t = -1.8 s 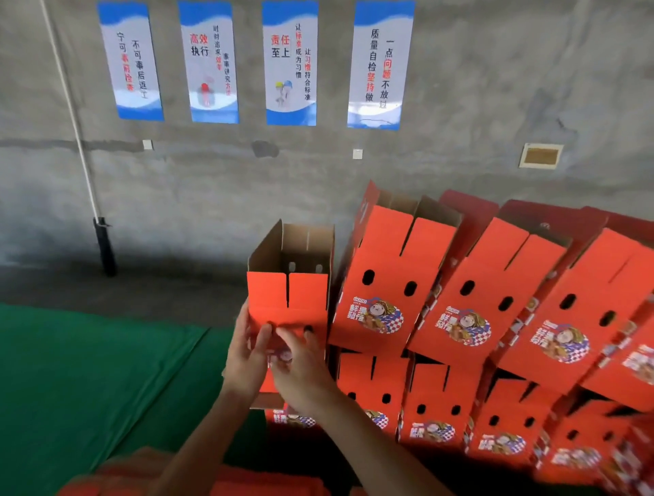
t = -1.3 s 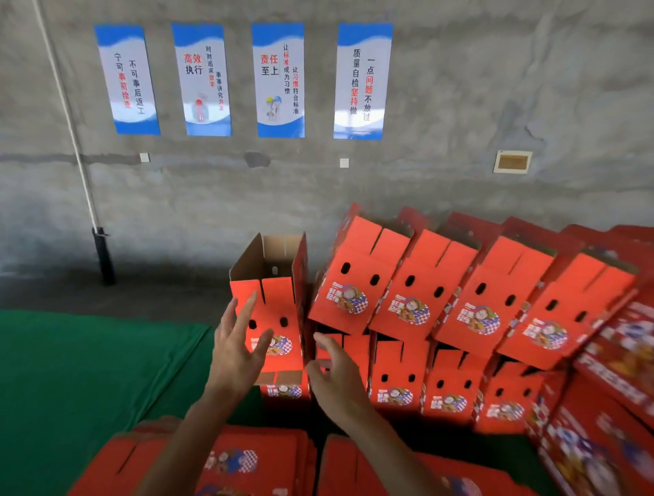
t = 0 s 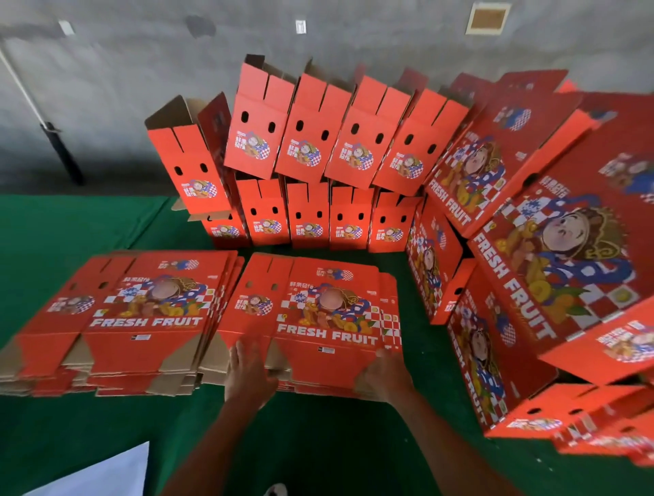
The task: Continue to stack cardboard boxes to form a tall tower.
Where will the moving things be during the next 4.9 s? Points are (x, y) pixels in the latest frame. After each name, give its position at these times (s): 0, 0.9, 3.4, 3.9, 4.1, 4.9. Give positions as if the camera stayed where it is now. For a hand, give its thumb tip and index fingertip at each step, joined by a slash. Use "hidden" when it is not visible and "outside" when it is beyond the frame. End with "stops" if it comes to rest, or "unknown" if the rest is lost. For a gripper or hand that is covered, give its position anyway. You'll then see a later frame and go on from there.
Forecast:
red cardboard fruit box: (301, 319) (298, 274) (316, 272) (304, 271) (299, 271) (297, 286)
left hand: (278, 372)/(253, 335) (231, 339)/(233, 333) (283, 241)/(247, 183) (264, 216)/(269, 189) (265, 216)/(270, 191) (256, 213)/(271, 205)
right hand: (362, 369)/(371, 352) (359, 295)/(353, 267) (397, 227)/(402, 212) (335, 223)/(339, 212) (333, 200)/(327, 212) (319, 267)/(325, 220)

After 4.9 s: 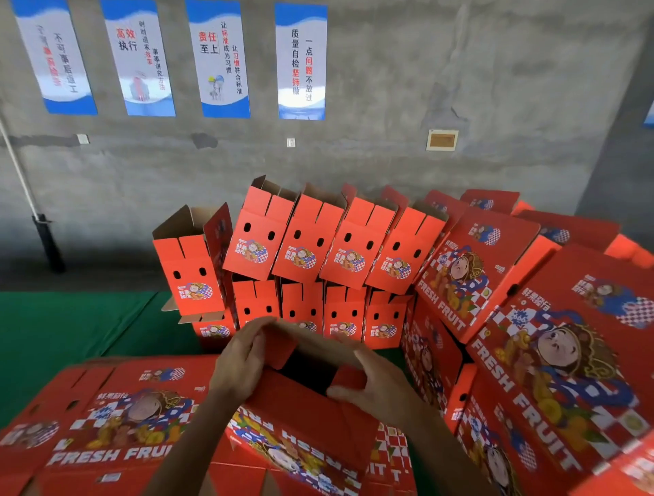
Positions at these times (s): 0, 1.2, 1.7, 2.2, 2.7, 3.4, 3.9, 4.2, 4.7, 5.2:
red cardboard fruit box: (301, 409) (291, 405) (342, 331) (614, 122) outside (653, 236) stops
red cardboard fruit box: hidden hidden (318, 448) (318, 448) (318, 448) (318, 448) (318, 448) (301, 453) (302, 436) (290, 385)
left hand: (261, 330)/(276, 320) (285, 349)/(269, 324) (284, 255)/(288, 260) (520, 107)/(518, 108) outside (347, 353)/(338, 332) outside/(268, 459) outside/(245, 462) (244, 491)/(247, 492) (174, 334)/(169, 320)
right hand: (327, 389)/(331, 337) (372, 471)/(359, 433) (375, 355)/(381, 309) (624, 182)/outside outside (378, 360)/(396, 339) outside/(358, 478) outside/(385, 488) (385, 463)/(390, 451) (397, 357)/(390, 349)

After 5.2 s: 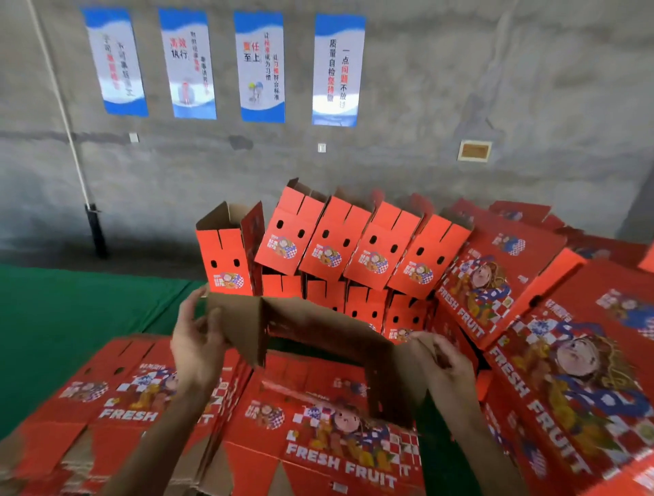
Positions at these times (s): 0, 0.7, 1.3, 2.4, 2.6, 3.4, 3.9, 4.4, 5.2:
red cardboard fruit box: (317, 358) (340, 393) (336, 385) (335, 405) (337, 399) (305, 399) (372, 284) (555, 134) (577, 210)
left hand: (218, 308)/(214, 296) (291, 348)/(268, 320) (289, 347)/(270, 316) (313, 350)/(316, 354) (303, 344)/(309, 337) (253, 352)/(266, 345) (327, 284)/(307, 236) (546, 180)/(513, 122) (599, 212)/(586, 187)
right hand: (414, 348)/(407, 340) (443, 340)/(419, 360) (445, 338)/(397, 350) (352, 372)/(369, 346) (433, 356)/(426, 367) (381, 421)/(373, 417) (378, 319)/(382, 275) (575, 166)/(611, 133) (588, 226)/(596, 210)

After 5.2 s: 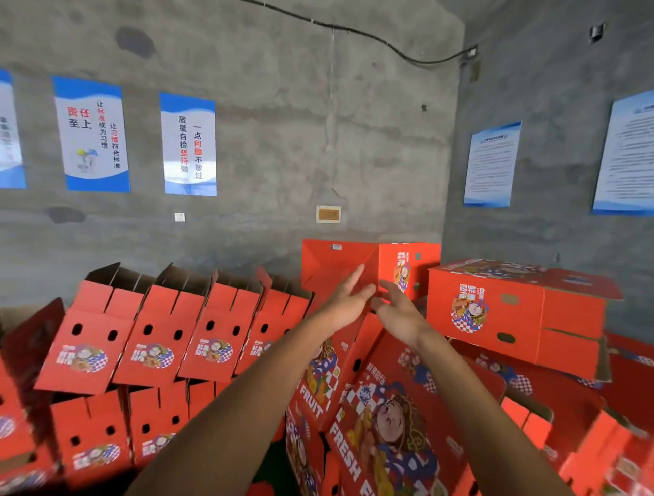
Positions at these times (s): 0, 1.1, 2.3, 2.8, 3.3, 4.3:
left hand: (374, 284)/(365, 262) outside outside unknown
right hand: (368, 297)/(376, 280) outside (268, 460)/(258, 459) unknown

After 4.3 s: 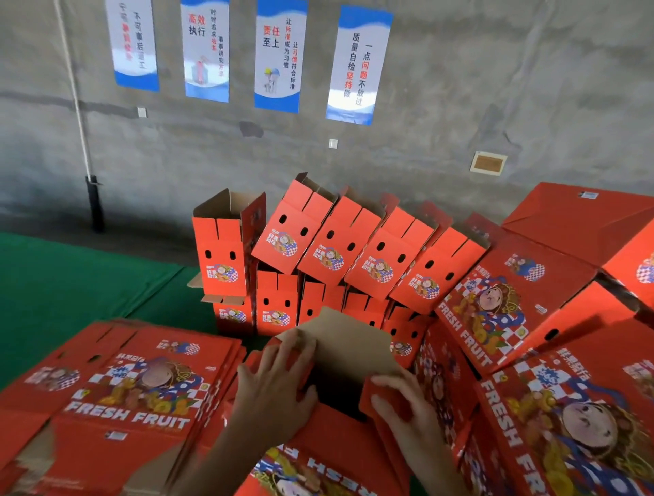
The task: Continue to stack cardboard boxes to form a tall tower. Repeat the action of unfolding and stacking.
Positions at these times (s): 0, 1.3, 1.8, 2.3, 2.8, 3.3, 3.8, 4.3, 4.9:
red cardboard fruit box: (327, 419) (311, 432) (318, 365) (487, 141) outside outside outside hidden hidden
red cardboard fruit box: hidden hidden (325, 447) (325, 447) (325, 447) (325, 447) (325, 447) (325, 447) (295, 450)
left hand: (315, 383)/(312, 336) (300, 371)/(291, 337) (291, 312)/(287, 294) (453, 193)/(456, 154) outside outside (422, 274)/(425, 249) (254, 471)/(250, 423) outside/(229, 478)
right hand: (374, 399)/(375, 373) (383, 466)/(377, 490) (366, 414)/(366, 375) (509, 228)/(569, 163) outside outside (477, 317)/(497, 288) (328, 490)/(348, 461) outside

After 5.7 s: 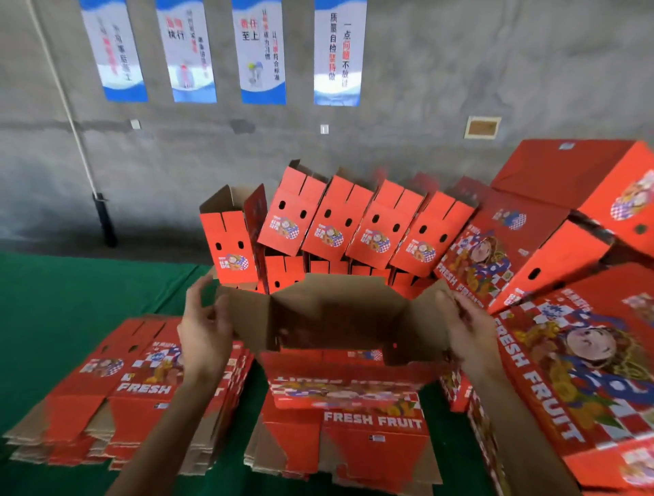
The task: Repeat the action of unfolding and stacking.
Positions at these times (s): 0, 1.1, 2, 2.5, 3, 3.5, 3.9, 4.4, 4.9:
red cardboard fruit box: (337, 343) (337, 383) (339, 394) (330, 381) (313, 365) (397, 160) outside outside outside
left hand: (223, 296)/(221, 284) (283, 346)/(263, 310) (312, 339)/(317, 329) (286, 323)/(294, 322) (262, 314)/(268, 316) (334, 223)/(318, 203) (605, 113)/(581, 73) outside outside
right hand: (441, 295)/(434, 297) (419, 310)/(397, 330) (363, 358)/(365, 325) (399, 366)/(390, 392) (381, 343)/(376, 366) (380, 222)/(393, 185) outside outside outside

